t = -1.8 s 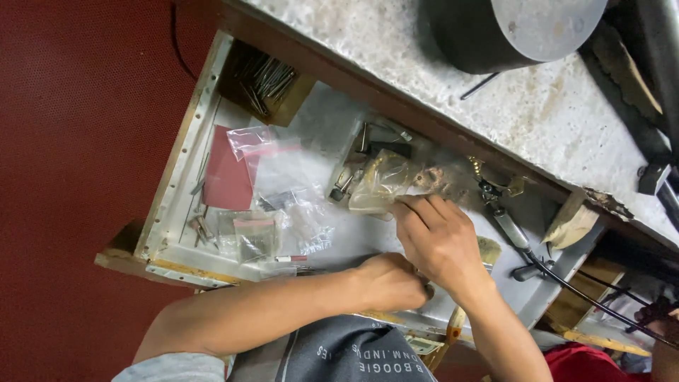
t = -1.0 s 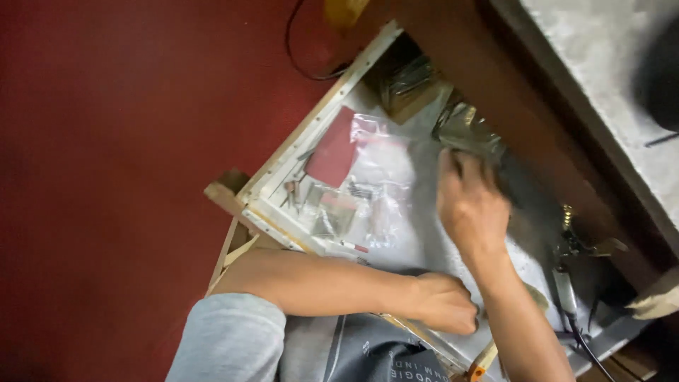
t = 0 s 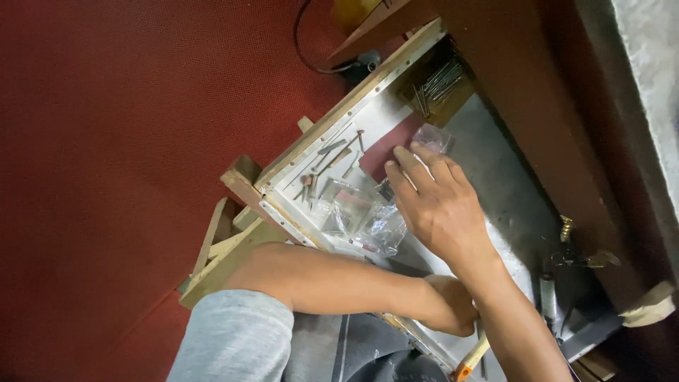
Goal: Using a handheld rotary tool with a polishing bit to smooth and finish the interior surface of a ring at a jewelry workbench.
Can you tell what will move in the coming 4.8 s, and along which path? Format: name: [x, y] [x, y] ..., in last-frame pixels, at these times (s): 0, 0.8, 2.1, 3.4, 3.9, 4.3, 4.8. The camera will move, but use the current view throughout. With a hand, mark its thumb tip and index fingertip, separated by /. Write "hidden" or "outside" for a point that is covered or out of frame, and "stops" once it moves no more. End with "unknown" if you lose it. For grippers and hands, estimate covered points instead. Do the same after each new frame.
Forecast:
gold ring: hidden hidden hidden [543, 315] [572, 327] [576, 338] [560, 332]
thin metal burr bit: hidden [384, 141] [495, 243] [534, 323] [561, 338] [566, 347] [566, 353]
clear zip bag with pink strip: [433, 143] [428, 156] stops
left hand: [466, 319]/[462, 321] [470, 318]/[458, 321] [457, 313]/[456, 313] [537, 329]/[546, 322] [561, 337]/[569, 332] [559, 347]/[566, 341] [545, 362]/[538, 350]
right hand: [399, 181]/[392, 166] [391, 143]/[398, 139] [499, 242]/[511, 242] [522, 324]/[538, 319] [555, 345]/[564, 340] [571, 354]/[576, 349] [595, 370]/[591, 356]

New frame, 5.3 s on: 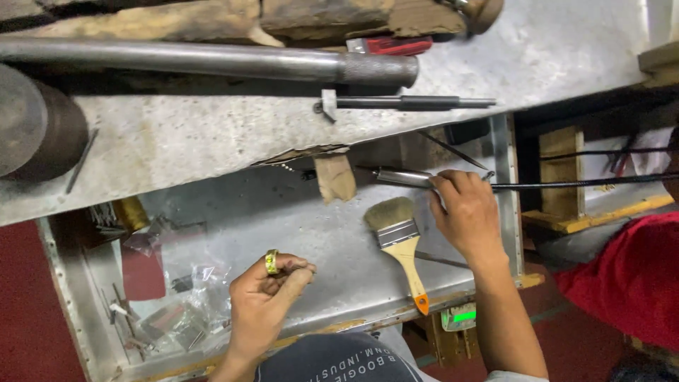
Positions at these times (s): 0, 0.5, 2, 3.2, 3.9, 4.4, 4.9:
gold ring: [272, 262] [286, 257] [290, 236] stops
silver rotary tool handpiece: [407, 178] [405, 178] [370, 277] [340, 297] [350, 281] [412, 233] [394, 243]
black-handled chuck key: hidden hidden [483, 183] [389, 301] [437, 254] [456, 246] [438, 243]
thin metal burr bit: [312, 270] [308, 267] [323, 248] hidden [325, 249] [325, 249] [340, 244]
reddish sanding bit: [366, 168] [357, 167] [322, 270] [324, 287] [333, 257] [312, 291] hidden
left hand: [306, 272]/[306, 266] [320, 271]/[320, 266] [396, 282]/[403, 272] [337, 313]/[370, 313] [327, 276]/[370, 290] [314, 293]/[304, 289] [333, 253]/[334, 247]
right hand: [432, 192]/[435, 179] [441, 191]/[445, 176] [451, 204]/[457, 211] [418, 331]/[403, 302] [419, 282]/[422, 259] [424, 259]/[444, 262] [407, 262]/[428, 255]

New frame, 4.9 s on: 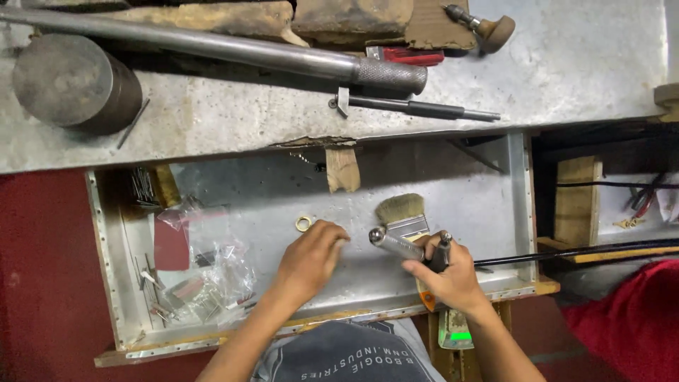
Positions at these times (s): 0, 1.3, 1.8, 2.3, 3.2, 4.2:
silver rotary tool handpiece: [398, 245] [330, 278] [344, 249] [340, 249] [355, 276] [421, 294]
black-handled chuck key: [441, 251] [406, 280] [402, 247] [398, 264] [416, 294] [435, 198]
thin metal burr bit: [346, 239] [313, 259] hidden hidden hidden hidden
left hand: [338, 244]/[339, 239] [325, 269]/[345, 286] [338, 246]/[354, 264] [336, 247]/[357, 260] [375, 280]/[371, 278] [360, 278]/[367, 268]
right hand: [408, 264]/[430, 260] [394, 289]/[406, 261] [404, 261]/[405, 234] [402, 287]/[406, 249] [408, 310]/[411, 272] [423, 272]/[417, 259]

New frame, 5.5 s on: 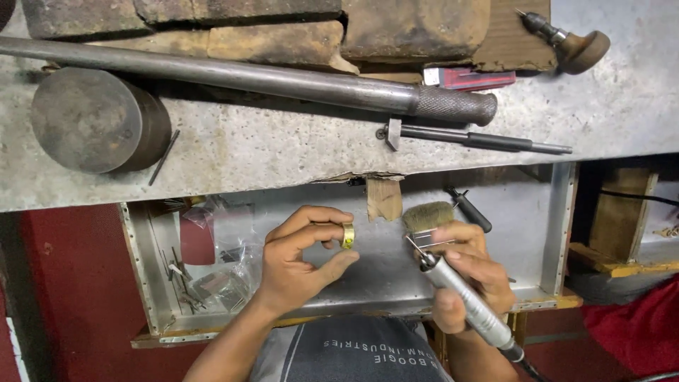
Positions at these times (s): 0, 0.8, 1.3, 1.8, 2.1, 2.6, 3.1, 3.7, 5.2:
gold ring: [348, 236] [353, 203] [359, 199] [359, 197] [356, 199] [357, 199] [357, 199] [357, 199] [350, 203]
silver rotary tool handpiece: [467, 300] [419, 284] [418, 279] [420, 280] [422, 279] [419, 278] [417, 277] [416, 277] [408, 282]
thin metal burr bit: [413, 244] [372, 217] [371, 213] [371, 212] [372, 213] [370, 213] [368, 213] [368, 213] [363, 214]
left hand: [357, 252]/[349, 233] [363, 216]/[348, 201] [369, 212]/[356, 202] [368, 211]/[356, 201] [369, 215]/[342, 188] [367, 212]/[351, 184] [366, 213]/[351, 183] [364, 213]/[351, 184] [364, 214]/[343, 191]
right hand: [443, 295]/[451, 261] [386, 267]/[411, 242] [382, 257]/[410, 244] [384, 256]/[411, 241] [384, 258]/[412, 241] [383, 256]/[409, 239] [383, 258]/[416, 239] [380, 260]/[405, 237] [373, 263]/[399, 241]

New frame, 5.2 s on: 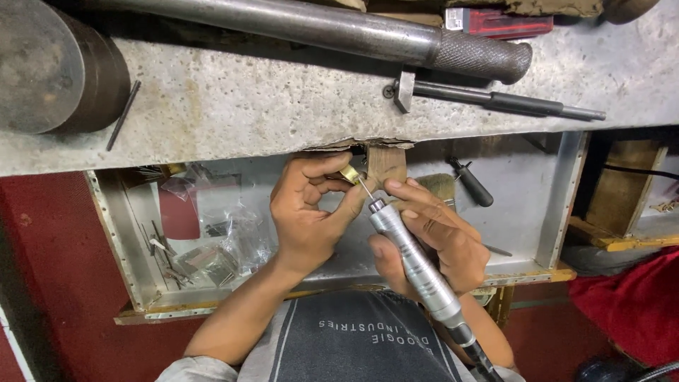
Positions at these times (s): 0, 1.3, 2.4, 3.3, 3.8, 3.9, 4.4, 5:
silver rotary tool handpiece: [415, 263] [417, 260] [417, 259] [416, 260] [416, 259] [413, 262] [414, 261] [431, 258]
right hand: [376, 242]/[405, 218] [382, 242]/[458, 229] [379, 239]/[408, 219] [377, 239]/[405, 212] [376, 241]/[404, 218] [376, 242]/[402, 219] [375, 242]/[405, 220] [392, 246]/[419, 214]

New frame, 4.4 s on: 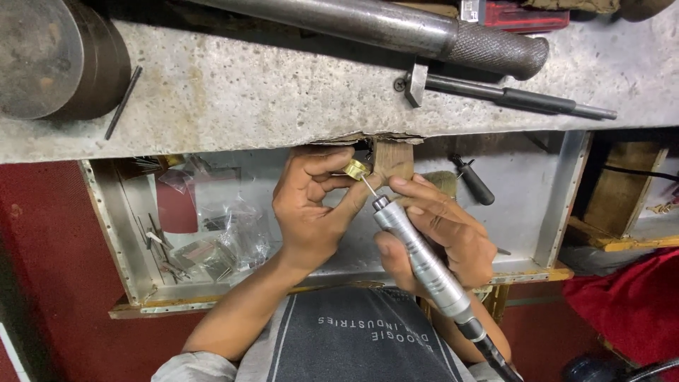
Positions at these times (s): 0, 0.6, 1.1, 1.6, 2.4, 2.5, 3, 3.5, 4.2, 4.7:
silver rotary tool handpiece: [421, 259] [439, 255] [440, 258] [434, 257] [431, 257] [432, 255] [432, 254] [444, 254] [431, 256] [430, 254]
thin metal burr bit: [369, 187] [381, 181] [382, 185] [376, 186] [371, 188] [373, 186] [374, 184] [386, 180] [377, 184] [374, 184]
left hand: [369, 186]/[343, 159] [364, 186]/[349, 158] [373, 189]/[365, 168] [370, 186]/[360, 173] [368, 185]/[359, 170] [369, 185]/[359, 171] [369, 184]/[360, 170] [376, 187]/[359, 173] [369, 190]/[344, 161] [368, 189]/[345, 161]
right hand: [381, 238]/[412, 216] [400, 243]/[427, 211] [398, 242]/[419, 211] [390, 242]/[407, 207] [391, 242]/[417, 210] [390, 241]/[418, 208] [390, 241]/[421, 209] [407, 235]/[435, 213] [390, 237]/[425, 213] [389, 238]/[421, 214]

